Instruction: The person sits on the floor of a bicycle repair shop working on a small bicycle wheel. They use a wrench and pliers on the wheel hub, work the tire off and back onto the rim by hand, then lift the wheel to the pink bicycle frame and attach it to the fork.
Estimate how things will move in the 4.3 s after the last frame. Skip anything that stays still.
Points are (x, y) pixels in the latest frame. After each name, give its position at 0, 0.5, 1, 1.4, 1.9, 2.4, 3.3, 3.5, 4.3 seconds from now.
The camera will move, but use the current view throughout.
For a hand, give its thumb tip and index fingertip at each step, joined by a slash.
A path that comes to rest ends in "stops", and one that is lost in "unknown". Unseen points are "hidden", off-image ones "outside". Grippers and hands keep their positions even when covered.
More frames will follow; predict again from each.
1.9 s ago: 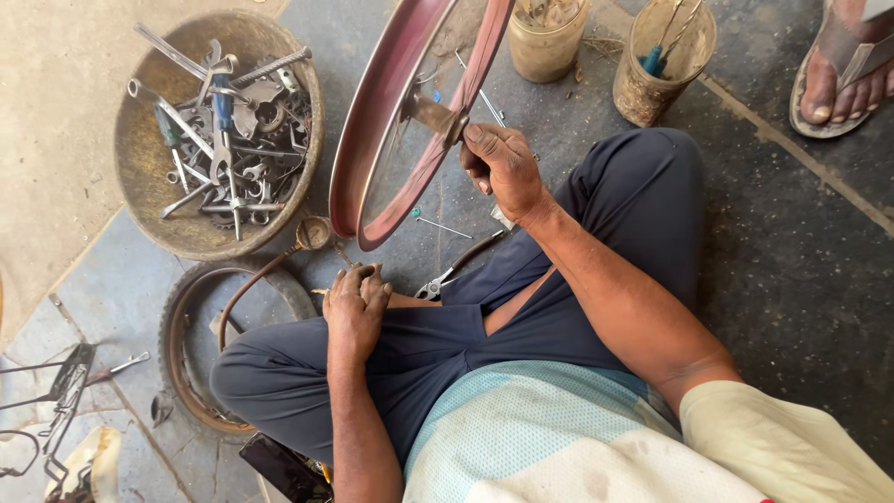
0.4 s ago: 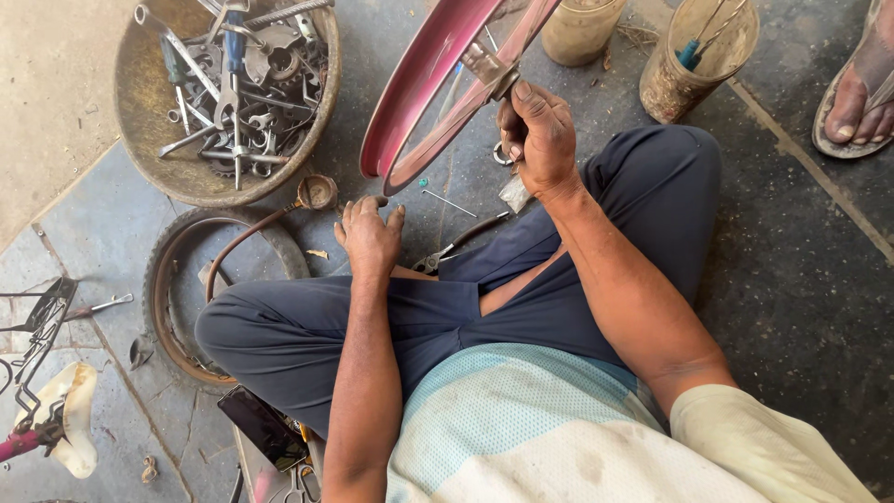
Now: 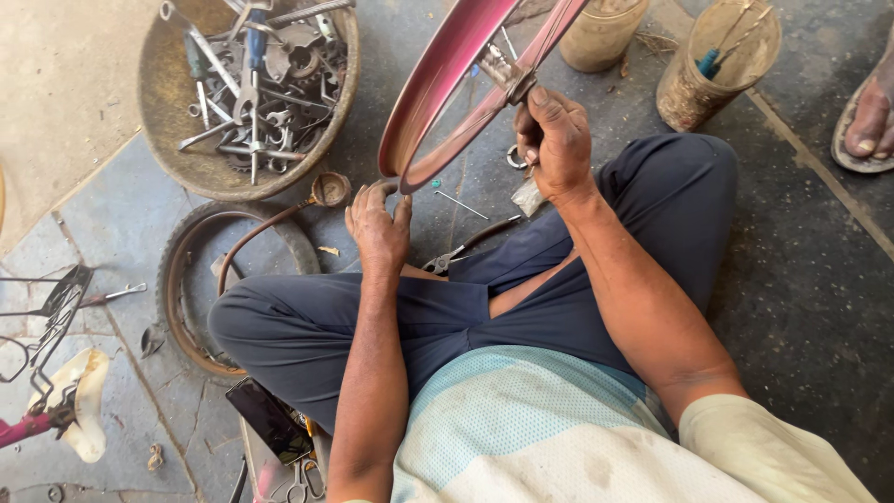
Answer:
pink spoked bicycle wheel rim: (492, 61) (468, 74) (459, 76) (456, 85) (456, 96) (431, 115) (416, 132) (403, 141) (368, 146)
left hand: (407, 200)/(394, 188) (354, 187)/(365, 177) (346, 189)/(366, 177) (369, 220)/(379, 183) (403, 199)/(382, 195) (383, 202)/(361, 201) (358, 191)/(325, 174) (344, 187)/(315, 169) (323, 192)/(279, 177)
right hand: (541, 88)/(524, 119) (517, 96)/(507, 128) (510, 100)/(500, 131) (502, 107)/(494, 138) (498, 114)/(493, 149) (473, 128)/(472, 160) (455, 169)/(452, 179) (467, 181)/(466, 176) (426, 187)/(432, 139)

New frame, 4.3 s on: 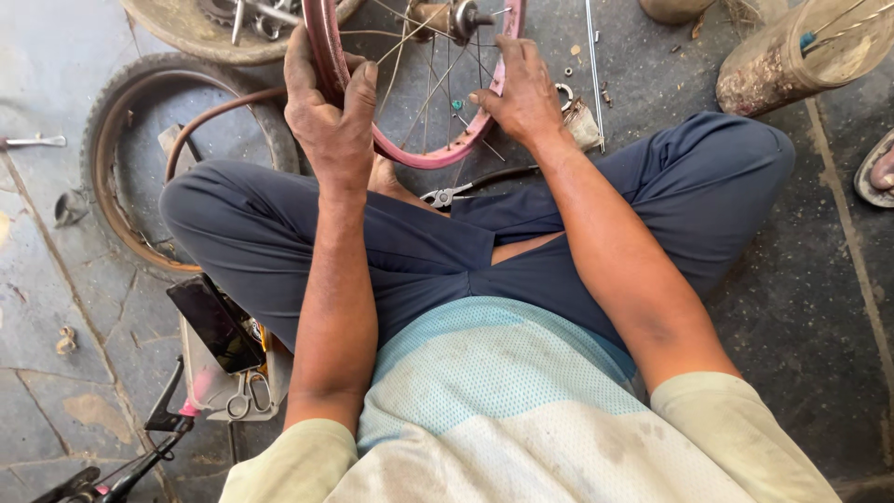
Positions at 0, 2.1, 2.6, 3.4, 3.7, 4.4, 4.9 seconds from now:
pink spoked bicycle wheel rim: (430, 20) hidden hidden outside outside outside outside

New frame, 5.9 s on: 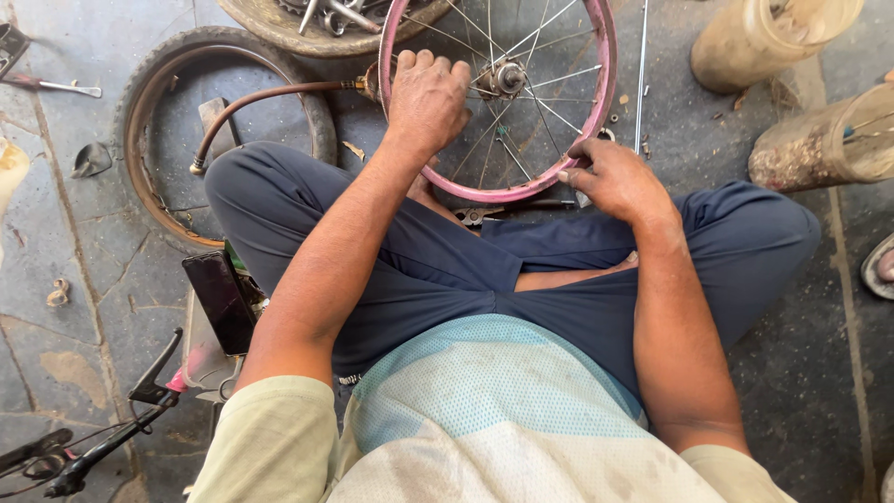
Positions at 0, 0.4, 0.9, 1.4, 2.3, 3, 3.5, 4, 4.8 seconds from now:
pink spoked bicycle wheel rim: (500, 78) (494, 84) (487, 78) (480, 84) (480, 81) (482, 91) (496, 72) (482, 93) (446, 69)
metal pliers with dark handles: (500, 211) (500, 211) (500, 211) (500, 211) (500, 211) (500, 211) (500, 211) (500, 211) (448, 227)
brown hose with metal fittings: (254, 95) (254, 95) (256, 94) (245, 97) (251, 53) (299, 73) (328, 85) stops
left hand: (460, 110)/(454, 85) (457, 69)/(431, 42) (270, 25)/(255, 47) (254, 50)/(252, 79) (250, 56)/(234, 59) (332, 41)/(275, 18) (491, 137)/(471, 45) (479, 140)/(465, 89) (407, 129)/(381, 63)
right hand: (564, 176)/(575, 156) (570, 174)/(579, 156) (556, 175)/(568, 154) (550, 181)/(562, 163) (547, 179)/(558, 159) (550, 181)/(560, 163) (584, 136)/(600, 132) (647, 121)/(644, 123) (460, 227)/(458, 212)

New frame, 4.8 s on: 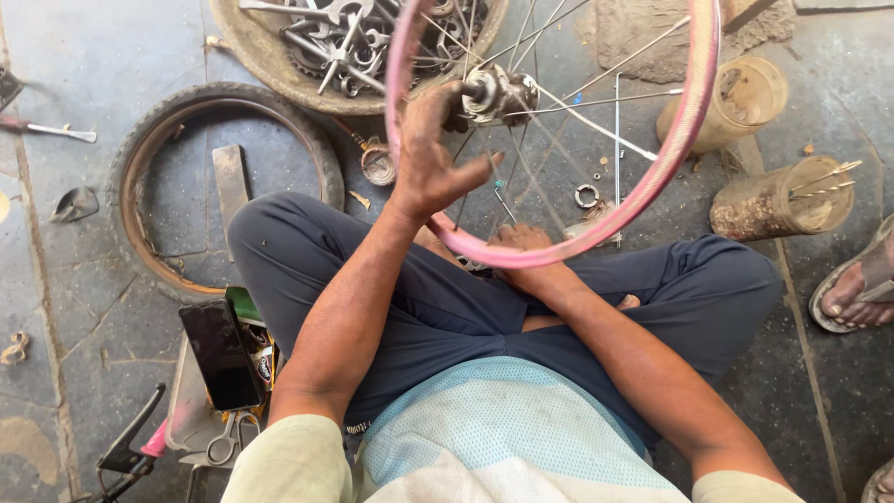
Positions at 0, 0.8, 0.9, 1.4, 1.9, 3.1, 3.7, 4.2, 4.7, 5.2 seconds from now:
pink spoked bicycle wheel rim: (538, 98) (485, 119) (467, 115) (446, 107) (472, 132) (566, 236) (597, 211) (585, 214) (587, 210) (591, 208)
metal pliers with dark handles: (482, 265) (486, 267) (486, 257) (617, 260) (636, 283) (643, 280) (680, 261) (660, 268) (653, 263) (660, 259)
left hand: (489, 157)/(465, 90) (424, 176)/(486, 148) (415, 172)/(475, 137) (372, 127)/(454, 149) (401, 154)/(467, 163) (525, 242)/(514, 269) (559, 228)/(534, 250) (554, 225)/(563, 256) (558, 224)/(565, 242) (563, 220)/(576, 239)
right hand: (500, 264)/(496, 249) (498, 258)/(501, 238) (504, 242)/(508, 223) (627, 247)/(618, 230) (610, 324)/(603, 280) (680, 315)/(658, 255) (714, 270)/(708, 238) (667, 301)/(670, 238) (648, 291)/(652, 240) (644, 277)/(663, 248)

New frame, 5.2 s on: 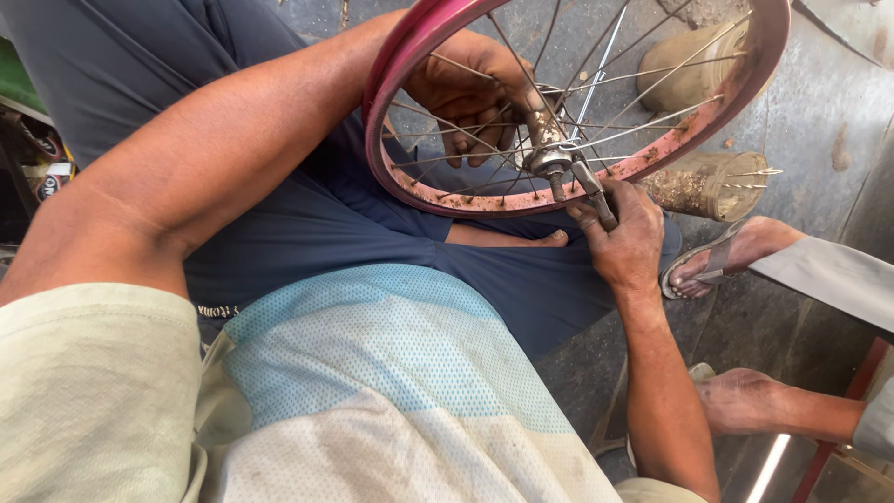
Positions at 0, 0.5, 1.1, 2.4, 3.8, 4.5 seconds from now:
pink spoked bicycle wheel rim: (566, 101) (546, 93) (544, 94) (551, 97) (537, 101) (532, 101)
metal pliers with dark handles: (594, 193) (584, 185) (603, 177) (584, 184) (638, 143) (617, 147)
left hand: (528, 102)/(527, 136) (513, 90)/(512, 133) (505, 91)/(510, 123) (516, 98)/(515, 133) (502, 102)/(511, 133) (500, 105)/(502, 131)
right hand: (568, 207)/(599, 182) (566, 208)/(591, 172) (594, 217)/(631, 162) (558, 214)/(594, 191) (672, 156)/(665, 103) (635, 142)/(660, 127)

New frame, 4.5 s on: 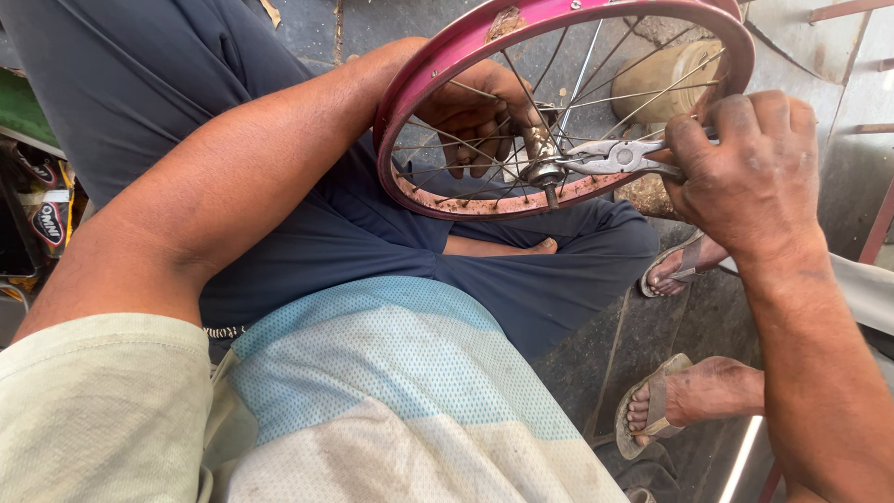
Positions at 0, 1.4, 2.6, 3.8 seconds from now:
pink spoked bicycle wheel rim: (556, 112) (532, 135) (532, 137) (519, 48)
metal pliers with dark handles: (640, 156) (581, 203) (567, 203) (613, 123)
left hand: (526, 116)/(523, 141) (500, 122)/(498, 137) (503, 126)/(498, 143) (473, 51)/(476, 69)
right hand: (658, 151)/(685, 136) (578, 231)/(604, 181) (552, 210)/(575, 200) (583, 124)/(588, 114)

